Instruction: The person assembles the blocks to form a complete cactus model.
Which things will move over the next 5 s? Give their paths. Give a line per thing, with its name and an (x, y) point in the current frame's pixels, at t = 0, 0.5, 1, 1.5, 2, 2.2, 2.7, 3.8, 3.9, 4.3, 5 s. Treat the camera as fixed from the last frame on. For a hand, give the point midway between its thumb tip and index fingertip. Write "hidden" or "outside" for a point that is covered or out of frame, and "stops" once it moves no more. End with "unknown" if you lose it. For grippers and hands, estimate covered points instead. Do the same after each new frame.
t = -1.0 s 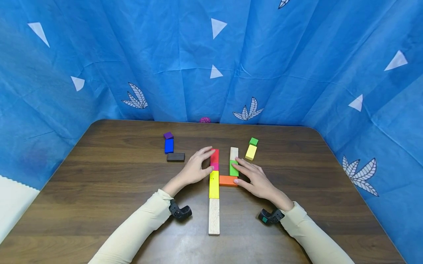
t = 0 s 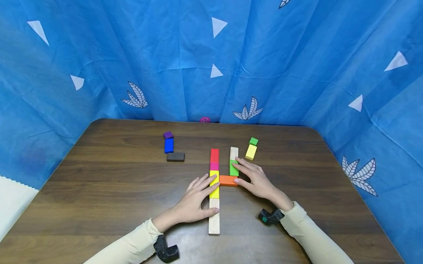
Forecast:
pale yellow block: (251, 152) (251, 152) (251, 152) (251, 151) (253, 149) (248, 143) (226, 135) (216, 142) stops
right hand: (233, 173) (251, 155) (255, 153) (255, 152) (256, 149) (253, 143) (229, 135) (218, 142) stops

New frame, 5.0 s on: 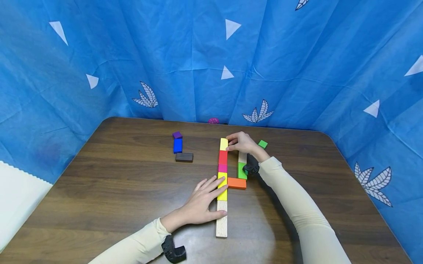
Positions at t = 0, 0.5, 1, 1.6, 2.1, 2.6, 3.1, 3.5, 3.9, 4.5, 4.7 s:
small green cube: (262, 144) (262, 144) (262, 144) (262, 144) (253, 129) (231, 128) (225, 134) stops
right hand: (226, 143) (234, 139) (264, 140) (266, 144) (256, 129) (234, 127) (228, 133) stops

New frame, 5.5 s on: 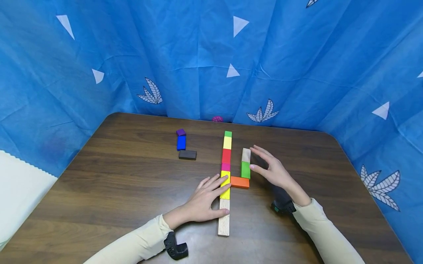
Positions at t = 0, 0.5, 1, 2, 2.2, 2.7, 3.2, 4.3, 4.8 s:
dark brown block: (188, 155) (188, 155) (188, 155) (188, 155) (188, 155) (188, 154) (203, 153) (214, 157) (214, 157)
right hand: (250, 159) (246, 172) unknown

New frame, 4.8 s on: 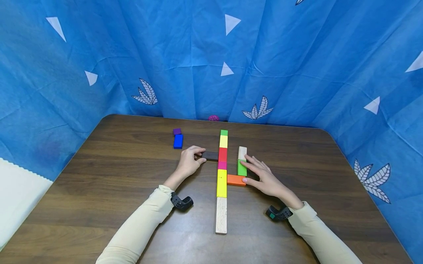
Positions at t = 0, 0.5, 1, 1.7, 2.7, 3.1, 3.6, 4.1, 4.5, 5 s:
blue block: (178, 142) (178, 142) (178, 142) (180, 141) (181, 142) (180, 141) (189, 138) (201, 142) stops
left hand: (205, 155) (203, 149) (177, 136) (177, 141) (176, 141) (176, 141) (184, 138) (197, 141) (198, 143) (199, 145)

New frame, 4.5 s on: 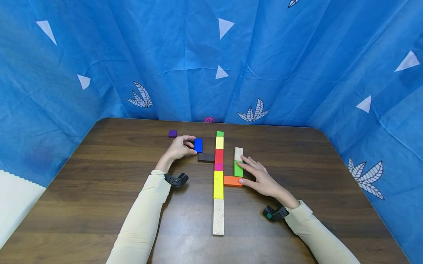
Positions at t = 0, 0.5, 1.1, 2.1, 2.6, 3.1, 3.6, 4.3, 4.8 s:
small purple cube: (172, 133) (172, 133) (172, 133) (172, 133) (172, 133) (172, 133) (174, 134) (175, 131) (192, 131)
left hand: (195, 145) (195, 147) (196, 148) (195, 146) (171, 129) (169, 133) (169, 132) (171, 130) (189, 130)

